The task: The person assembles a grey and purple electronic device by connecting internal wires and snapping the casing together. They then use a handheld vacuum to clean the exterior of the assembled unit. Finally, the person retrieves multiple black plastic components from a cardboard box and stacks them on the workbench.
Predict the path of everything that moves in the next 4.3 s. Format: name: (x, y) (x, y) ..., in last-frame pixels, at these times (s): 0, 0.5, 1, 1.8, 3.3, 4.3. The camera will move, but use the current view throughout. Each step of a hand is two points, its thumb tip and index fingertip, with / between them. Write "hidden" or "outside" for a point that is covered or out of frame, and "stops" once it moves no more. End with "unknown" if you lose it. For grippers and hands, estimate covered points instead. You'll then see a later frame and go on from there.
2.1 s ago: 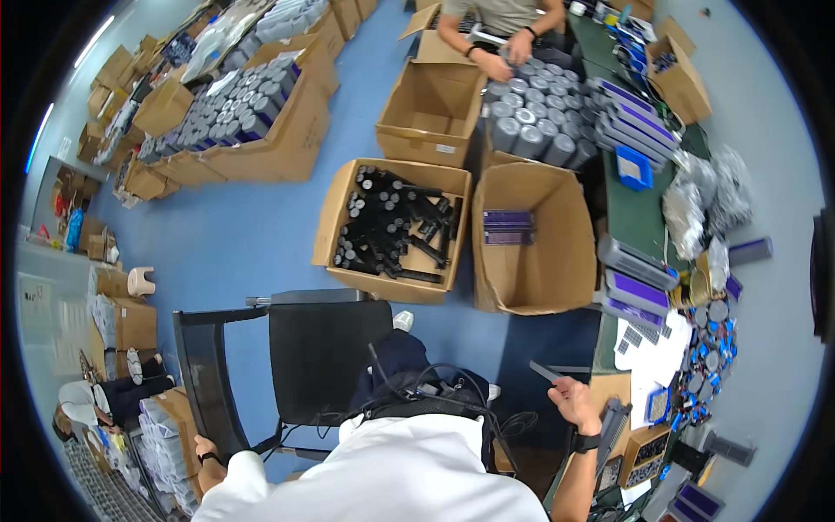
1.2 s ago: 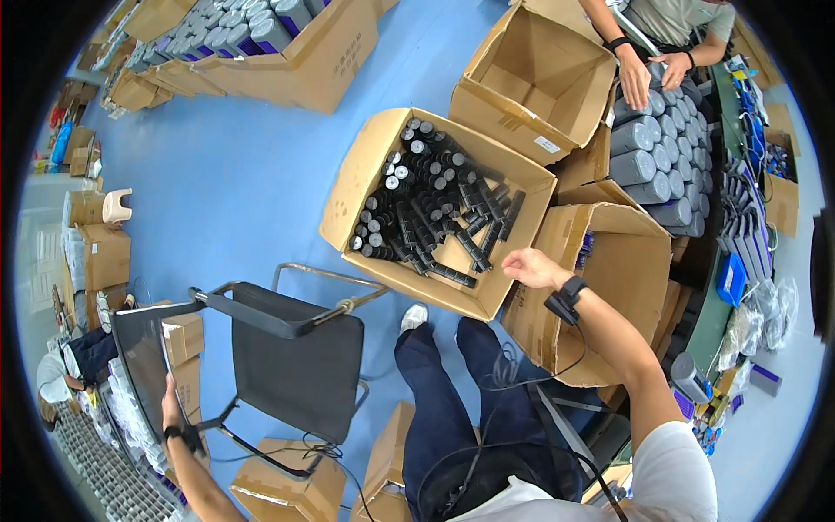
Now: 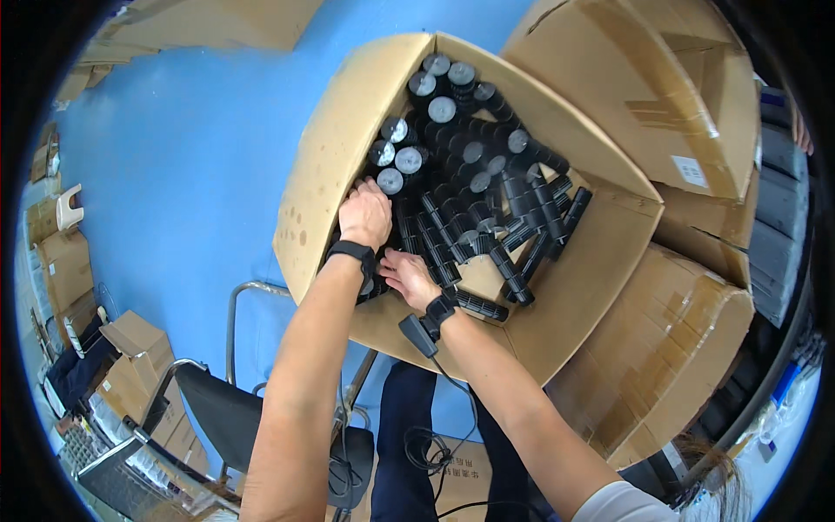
bunch of black fan rollers: (376, 254) (373, 260) (380, 269) (401, 265) hidden (745, 439)
left hand: (384, 201)/(367, 184) (391, 265)/(356, 244) (373, 230)/(356, 250) (387, 259)/(394, 274) unknown
right hand: (388, 249)/(382, 254) (388, 218)/(373, 242) (379, 234)/(374, 245) (405, 265)/(396, 279) unknown

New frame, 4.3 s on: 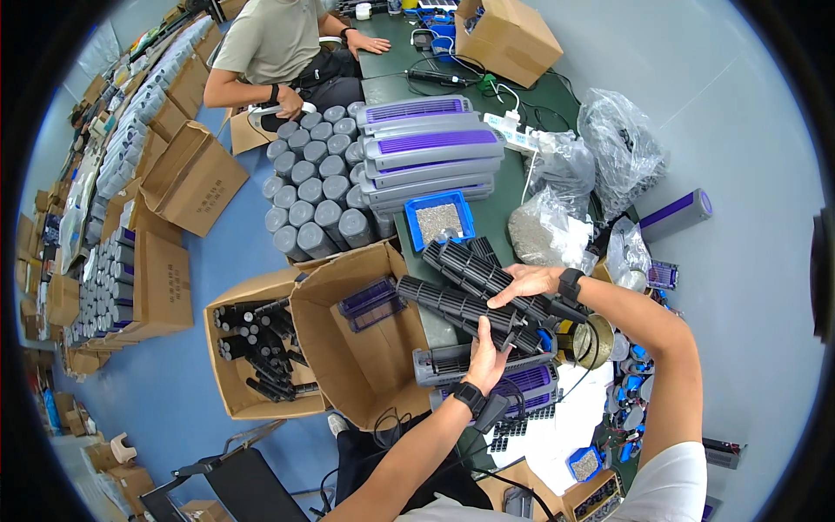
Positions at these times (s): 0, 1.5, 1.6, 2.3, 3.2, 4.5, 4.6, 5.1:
left hand: (480, 316)/(493, 312) (478, 310)/(482, 311) (482, 309)/(486, 312) (444, 298)/(423, 278) (447, 281)/(422, 252) (447, 293)/(420, 263) (438, 296)/(406, 259) (429, 291)/(402, 267)
right hand: (492, 309)/(488, 291) (470, 302)/(456, 253) (470, 300)/(455, 250) (481, 293)/(461, 284) (516, 312)/(500, 286) (455, 278)/(435, 250) (460, 283)/(444, 246) (505, 290)/(487, 265)

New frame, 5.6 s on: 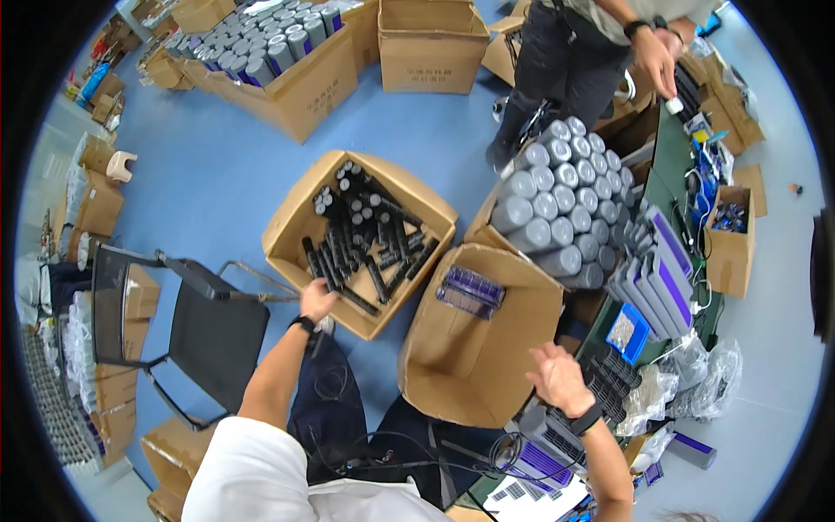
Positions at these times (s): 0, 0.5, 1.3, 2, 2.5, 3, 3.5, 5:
black metal-frame chair: (198, 337) (202, 308) (196, 332) (179, 318) (170, 339) (169, 329) stops
open cardboard box of black rollers: (361, 241) (361, 241) (361, 241) (361, 241) (361, 241) (355, 247) (330, 316) (334, 317)
left hand: (335, 292)/(325, 281) (214, 283)/(210, 272) (216, 294)/(214, 288) (164, 268)/(159, 271) (144, 289)/(140, 303) (144, 278)/(145, 284) (226, 336)/(226, 327) (289, 314)/(286, 325)
right hand: (532, 378)/(534, 354) (359, 307)/(361, 290) (374, 369)/(378, 363) (210, 326)/(214, 283) (208, 297)/(205, 278) (321, 311)/(322, 313) (289, 382)/(292, 386) (291, 310)/(286, 318)

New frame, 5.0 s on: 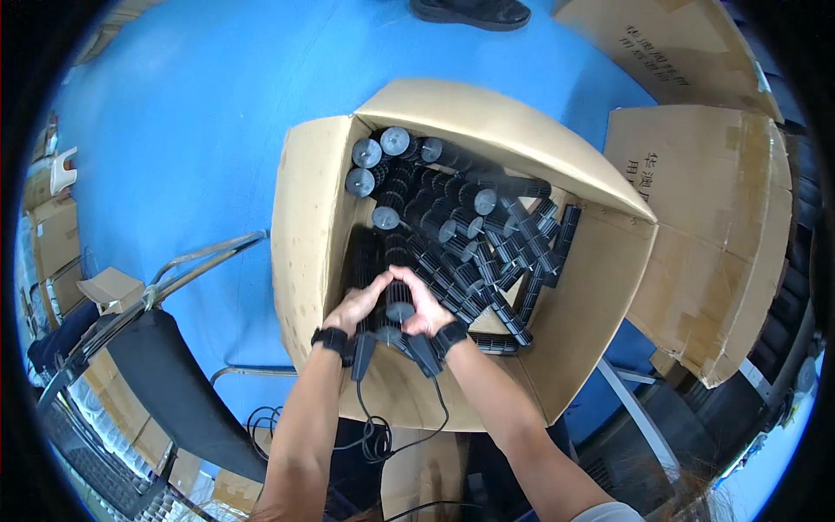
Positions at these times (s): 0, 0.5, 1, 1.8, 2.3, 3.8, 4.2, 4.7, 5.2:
bunch of black fan rollers: (398, 287) (488, 435) hidden (807, 288) stops
single black fan roller: (363, 281) (436, 479) hidden hidden hidden hidden hidden hidden hidden
bunch of black fan rollers: hidden hidden hidden hidden hidden hidden (462, 213) (465, 238) (570, 340)
left hand: (385, 274)/(372, 293) (487, 505)/(479, 468) unknown
right hand: (395, 266)/(386, 284) outside/(475, 467) unknown

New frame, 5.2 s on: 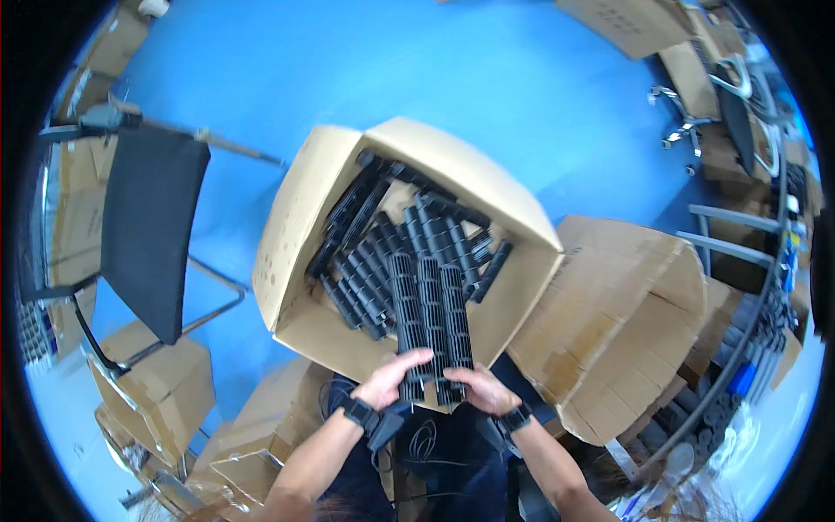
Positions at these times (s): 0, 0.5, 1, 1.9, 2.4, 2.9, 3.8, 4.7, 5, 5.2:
bunch of black fan rollers: (429, 326) (725, 418) (689, 452) (695, 437) (692, 438) (702, 447) stops
bunch of black fan rollers: hidden hidden hidden hidden hidden hidden hidden (400, 252) (416, 230) (412, 231)
left hand: (425, 352)/(431, 351) (716, 486)/(716, 451) (690, 497)/(678, 478) (672, 497)/(682, 484) (677, 465)/(707, 444) (678, 473)/(717, 434) (394, 347)/(371, 332) (408, 259)/(403, 262) (424, 242)/(398, 249) (425, 239)/(400, 249)
right hand: (446, 370)/(436, 362) (705, 492)/(710, 457) (688, 498)/(693, 465) (705, 441)/(722, 418) (704, 437)/(729, 403) (683, 487)/(698, 471) (541, 387)/(539, 375) (455, 259)/(461, 248) (437, 240)/(436, 243) (433, 239)/(427, 244)

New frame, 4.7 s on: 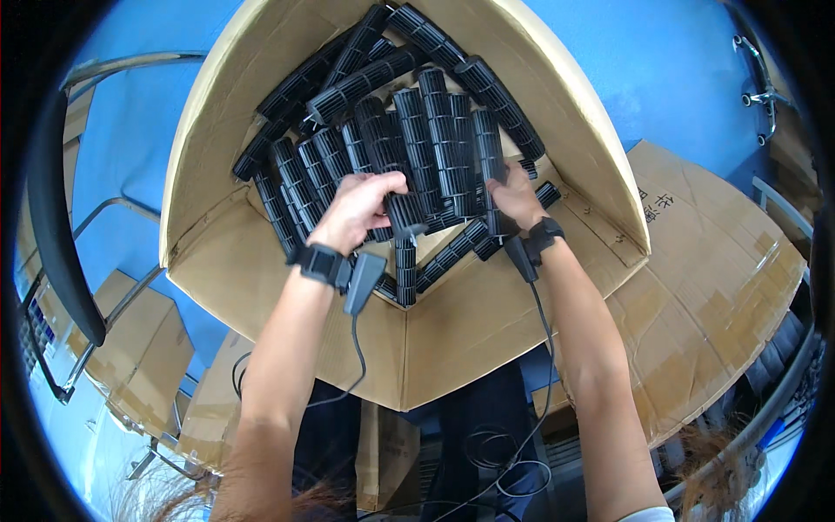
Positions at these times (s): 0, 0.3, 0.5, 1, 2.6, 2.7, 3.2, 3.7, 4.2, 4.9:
bunch of black fan rollers: (391, 170) (424, 131) (417, 132) (426, 189) hidden hidden hidden hidden hidden hidden
single black fan roller: (492, 170) (473, 168) (470, 170) (461, 228) (712, 502) (712, 500) (711, 490) hidden hidden hidden
left hand: (405, 182)/(398, 186) (436, 152)/(394, 159) (439, 147)/(398, 159) (440, 212)/(425, 194) unknown
right hand: (486, 180)/(495, 163) (460, 151)/(457, 153) (452, 148)/(441, 154) (437, 226)/(433, 207) (688, 511)/(734, 493) (686, 510)/(734, 489) (693, 498)/(729, 482) unknown

